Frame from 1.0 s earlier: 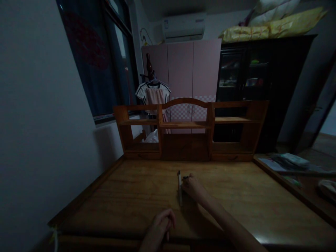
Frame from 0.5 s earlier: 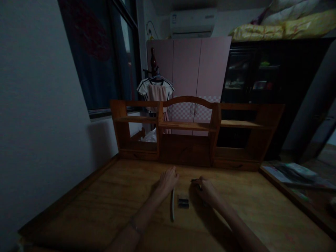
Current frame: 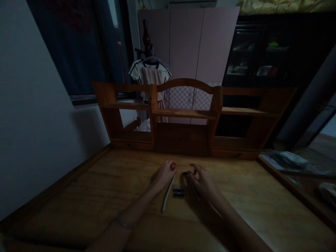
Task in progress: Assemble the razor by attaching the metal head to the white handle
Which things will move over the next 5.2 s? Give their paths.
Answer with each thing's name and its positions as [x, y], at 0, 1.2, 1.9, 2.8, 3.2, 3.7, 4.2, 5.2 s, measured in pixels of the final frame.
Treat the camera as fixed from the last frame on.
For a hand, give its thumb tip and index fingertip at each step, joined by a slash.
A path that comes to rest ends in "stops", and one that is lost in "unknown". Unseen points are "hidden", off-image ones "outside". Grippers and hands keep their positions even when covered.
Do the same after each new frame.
metal razor with dark grip: [192, 183] [189, 174] [189, 175] [189, 174] stops
left hand: [175, 168]/[176, 165] [174, 161]/[175, 168] [180, 166]/[181, 164] [181, 168]/[184, 168] [181, 168]/[184, 169] [182, 169]/[184, 168] [178, 163]/[182, 165] [182, 169]/[185, 169]
right hand: [191, 172]/[190, 165] [189, 175]/[193, 178] [187, 175]/[187, 174] [188, 171]/[188, 178] [189, 170]/[186, 175] [189, 171]/[189, 177] [187, 172]/[189, 178] [188, 170]/[191, 178]

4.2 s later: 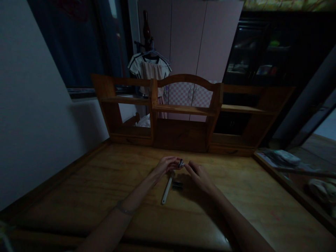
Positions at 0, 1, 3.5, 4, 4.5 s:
metal razor with dark grip: [186, 166] [187, 166] [194, 163] stops
dark razor blade cartridge: [180, 162] [182, 162] [148, 169] [155, 167] [161, 166]
left hand: [178, 158]/[182, 159] [182, 163]/[184, 163] unknown
right hand: [187, 166]/[188, 172] [187, 164]/[190, 172] [193, 161]/[195, 168] stops

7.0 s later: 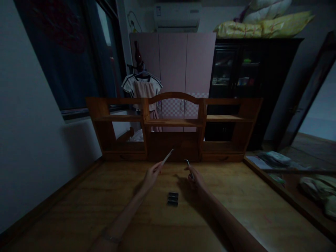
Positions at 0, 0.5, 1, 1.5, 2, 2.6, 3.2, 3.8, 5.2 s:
white toothbrush-like handle: [164, 160] [171, 167] [170, 167] stops
left hand: [162, 164]/[164, 161] [168, 173]/[170, 167] [167, 173]/[168, 167] stops
right hand: [190, 166]/[186, 171] [191, 166]/[190, 177] stops

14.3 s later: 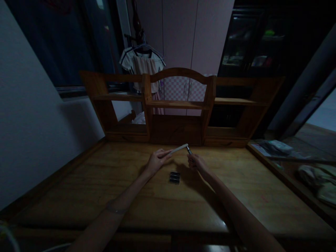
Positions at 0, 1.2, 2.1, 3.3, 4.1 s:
metal razor with dark grip: [191, 154] [191, 153] [191, 153] [192, 152] [195, 148]
right hand: [188, 156]/[192, 160] [188, 154]/[192, 160] [188, 154]/[193, 160] [189, 152]/[194, 159] [195, 150]/[200, 159]

